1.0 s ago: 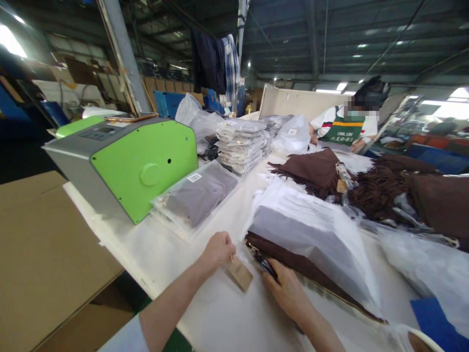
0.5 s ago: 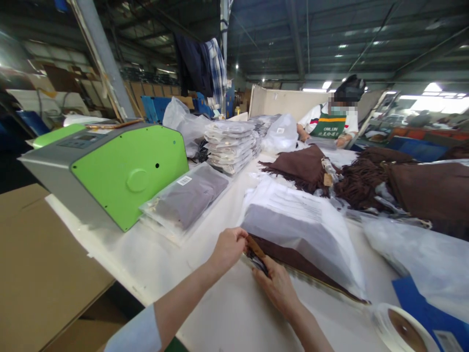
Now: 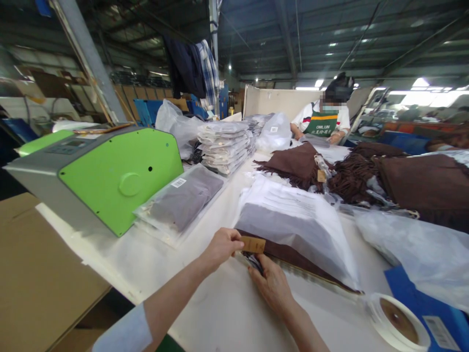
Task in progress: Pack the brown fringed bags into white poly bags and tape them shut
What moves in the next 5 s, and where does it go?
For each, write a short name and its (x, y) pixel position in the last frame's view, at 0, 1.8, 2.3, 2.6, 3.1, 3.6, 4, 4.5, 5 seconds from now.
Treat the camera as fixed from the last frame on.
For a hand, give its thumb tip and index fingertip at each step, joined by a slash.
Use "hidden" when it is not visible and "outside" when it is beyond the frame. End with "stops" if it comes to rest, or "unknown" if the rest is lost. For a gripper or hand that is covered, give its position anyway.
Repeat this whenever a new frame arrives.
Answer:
brown fringed bag: (293, 241) (283, 237) stops
small clear printed plastic bag: hidden hidden hidden outside outside (367, 308) (319, 307) (299, 297) (273, 287)
right hand: (254, 268)/(250, 262) (412, 322)/(396, 298) outside outside outside (446, 338)/(432, 334) (368, 313)/(358, 311) (329, 304)/(324, 300) (274, 304)/(266, 299)

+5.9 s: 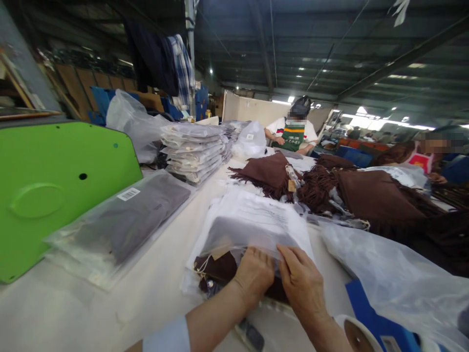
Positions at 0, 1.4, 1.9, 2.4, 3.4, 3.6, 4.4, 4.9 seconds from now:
brown fringed bag: (249, 252) (260, 264) (256, 256) (252, 254) (243, 221) (241, 224) (238, 226) (237, 226)
white poly bag: (256, 230) (265, 241) (261, 240) (258, 244) (241, 249) stops
left hand: (270, 266)/(272, 253) (201, 248)/(203, 242) (198, 251)/(206, 246) (193, 250)/(204, 241) (179, 252)/(182, 244) (181, 259)/(187, 246) (289, 263)/(293, 258) (285, 255)/(286, 253)
right hand: (284, 256)/(277, 246) (238, 278)/(227, 260) (245, 273)/(231, 255) (246, 266)/(234, 246) (231, 236)/(225, 223) (246, 260)/(239, 250) (303, 258)/(293, 256) (305, 269)/(297, 262)

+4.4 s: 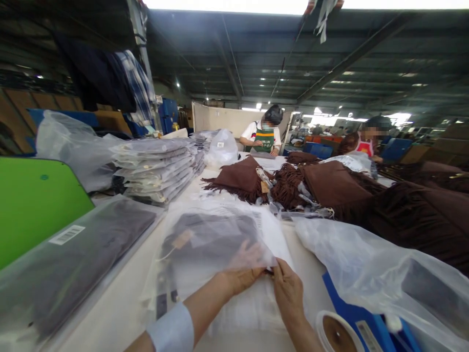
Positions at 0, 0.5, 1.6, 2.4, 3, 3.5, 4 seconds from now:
brown fringed bag: (209, 242) (208, 243) (215, 244) (219, 233) (216, 238) (190, 333) (199, 314)
white poly bag: (216, 262) (215, 265) (216, 272) (223, 258) (226, 268) outside outside
left hand: (265, 270)/(270, 264) (261, 263)/(263, 259) (223, 252)/(232, 240) (227, 241)/(238, 233) (188, 299)/(198, 290) outside outside
right hand: (276, 262)/(268, 261) (279, 274)/(273, 267) (220, 304)/(209, 289) unknown

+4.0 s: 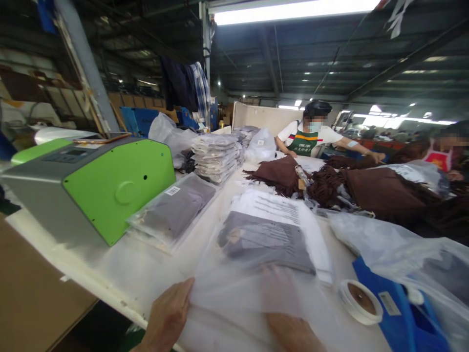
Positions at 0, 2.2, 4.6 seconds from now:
white poly bag: (260, 274) (259, 255) (258, 252)
left hand: (185, 291)/(196, 282) (204, 242)/(210, 244) (272, 256)/(259, 244)
right hand: (275, 306)/(259, 296) (314, 288)/(308, 290) (300, 270)/(302, 281)

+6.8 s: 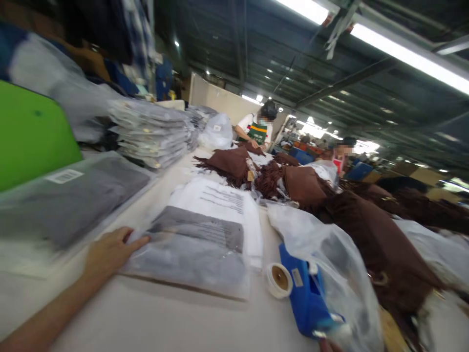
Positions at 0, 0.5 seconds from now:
white poly bag: (191, 252) (190, 242)

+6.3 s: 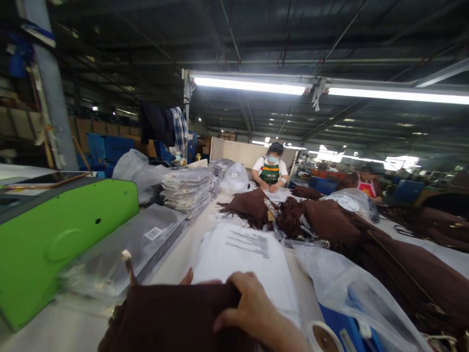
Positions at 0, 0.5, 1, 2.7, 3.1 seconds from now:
brown fringed bag: (183, 318) (208, 336) (207, 347) outside outside
right hand: (214, 329)/(229, 292) outside/(255, 332) unknown

